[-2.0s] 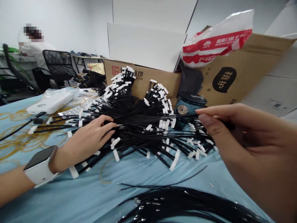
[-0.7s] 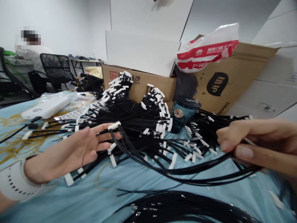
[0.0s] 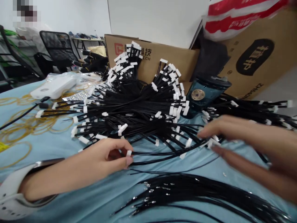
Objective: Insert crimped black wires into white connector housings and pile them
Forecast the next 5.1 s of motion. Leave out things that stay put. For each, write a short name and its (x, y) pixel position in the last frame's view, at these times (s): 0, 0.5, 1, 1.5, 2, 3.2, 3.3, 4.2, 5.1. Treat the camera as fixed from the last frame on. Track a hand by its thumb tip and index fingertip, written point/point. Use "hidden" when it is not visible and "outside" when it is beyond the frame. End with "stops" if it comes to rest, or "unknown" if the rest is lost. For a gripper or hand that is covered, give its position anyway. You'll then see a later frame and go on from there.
black wire harness with white connectors: (171, 157) (179, 161) (181, 161) (179, 162) (179, 162) (179, 161) (180, 161) (182, 160) (181, 163)
crimped black wires: hidden hidden hidden hidden (154, 187) (164, 175) (164, 175) (167, 178) (166, 173)
left hand: (136, 159)/(131, 164) (135, 163)/(135, 169) (135, 164)/(135, 167) (134, 165)/(135, 167) (136, 164)/(136, 170) (137, 169)/(138, 167) (136, 168)/(138, 166) (137, 167)/(138, 166) (138, 169)/(139, 171)

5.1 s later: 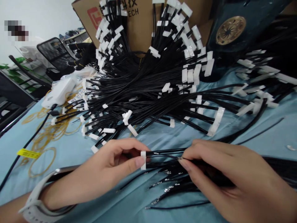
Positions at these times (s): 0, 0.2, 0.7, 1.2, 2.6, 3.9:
crimped black wires: (188, 160) (182, 163) (169, 170) (170, 172) (178, 165) (181, 162)
left hand: (151, 160)/(153, 161) (151, 162)/(154, 161) (152, 172)/(159, 170) (156, 170)/(165, 169) (153, 161)/(157, 160) (154, 161)/(159, 157)
right hand: (188, 158)/(185, 173) (180, 156)/(176, 173) (174, 167)/(171, 186) (170, 169)/(171, 191) (179, 166)/(179, 177) (194, 177)/(167, 162)

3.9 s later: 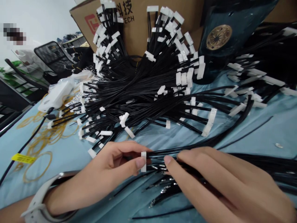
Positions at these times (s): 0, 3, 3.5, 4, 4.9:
black wire harness with white connectors: (202, 146) (199, 157) (202, 154) (203, 150) (198, 142)
crimped black wires: (175, 162) hidden (166, 178) (168, 171) (170, 158)
left hand: (150, 163)/(155, 158) (149, 188)/(147, 172) (159, 200)/(153, 186) (152, 173)/(150, 171) (144, 151)/(146, 150)

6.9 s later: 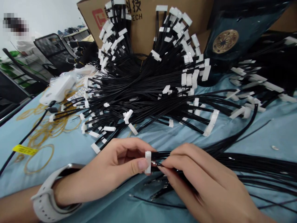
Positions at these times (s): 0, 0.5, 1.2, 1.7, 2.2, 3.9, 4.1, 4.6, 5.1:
crimped black wire: hidden hidden hidden hidden hidden (172, 164) (170, 163) (168, 168) hidden
left hand: (156, 162)/(157, 156) (157, 164)/(159, 158) (156, 171)/(160, 166) (159, 164)/(158, 157) (157, 162)/(158, 152) (154, 157)/(158, 154) (154, 155)/(158, 153) (154, 155)/(157, 153) (156, 158)/(158, 155)

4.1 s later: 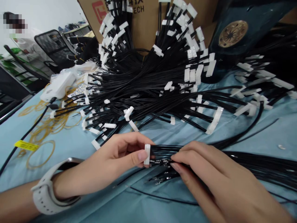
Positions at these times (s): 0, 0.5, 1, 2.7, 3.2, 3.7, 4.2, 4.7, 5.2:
black wire harness with white connectors: (213, 146) (213, 147) (213, 149) (216, 152) (214, 148) (215, 148) (215, 147) (216, 148) (219, 146)
crimped black wire: hidden hidden hidden hidden (172, 170) (171, 168) (169, 168) (167, 165) (169, 163)
left hand: (155, 153)/(159, 151) (155, 153)/(158, 150) (156, 155)/(159, 152) (158, 163)/(161, 159) (156, 158)/(160, 156) (153, 151)/(160, 151) (157, 155)/(162, 154) (157, 160)/(159, 153) (158, 158)/(161, 154)
right hand: (184, 163)/(170, 165) (186, 166)/(170, 173) unknown

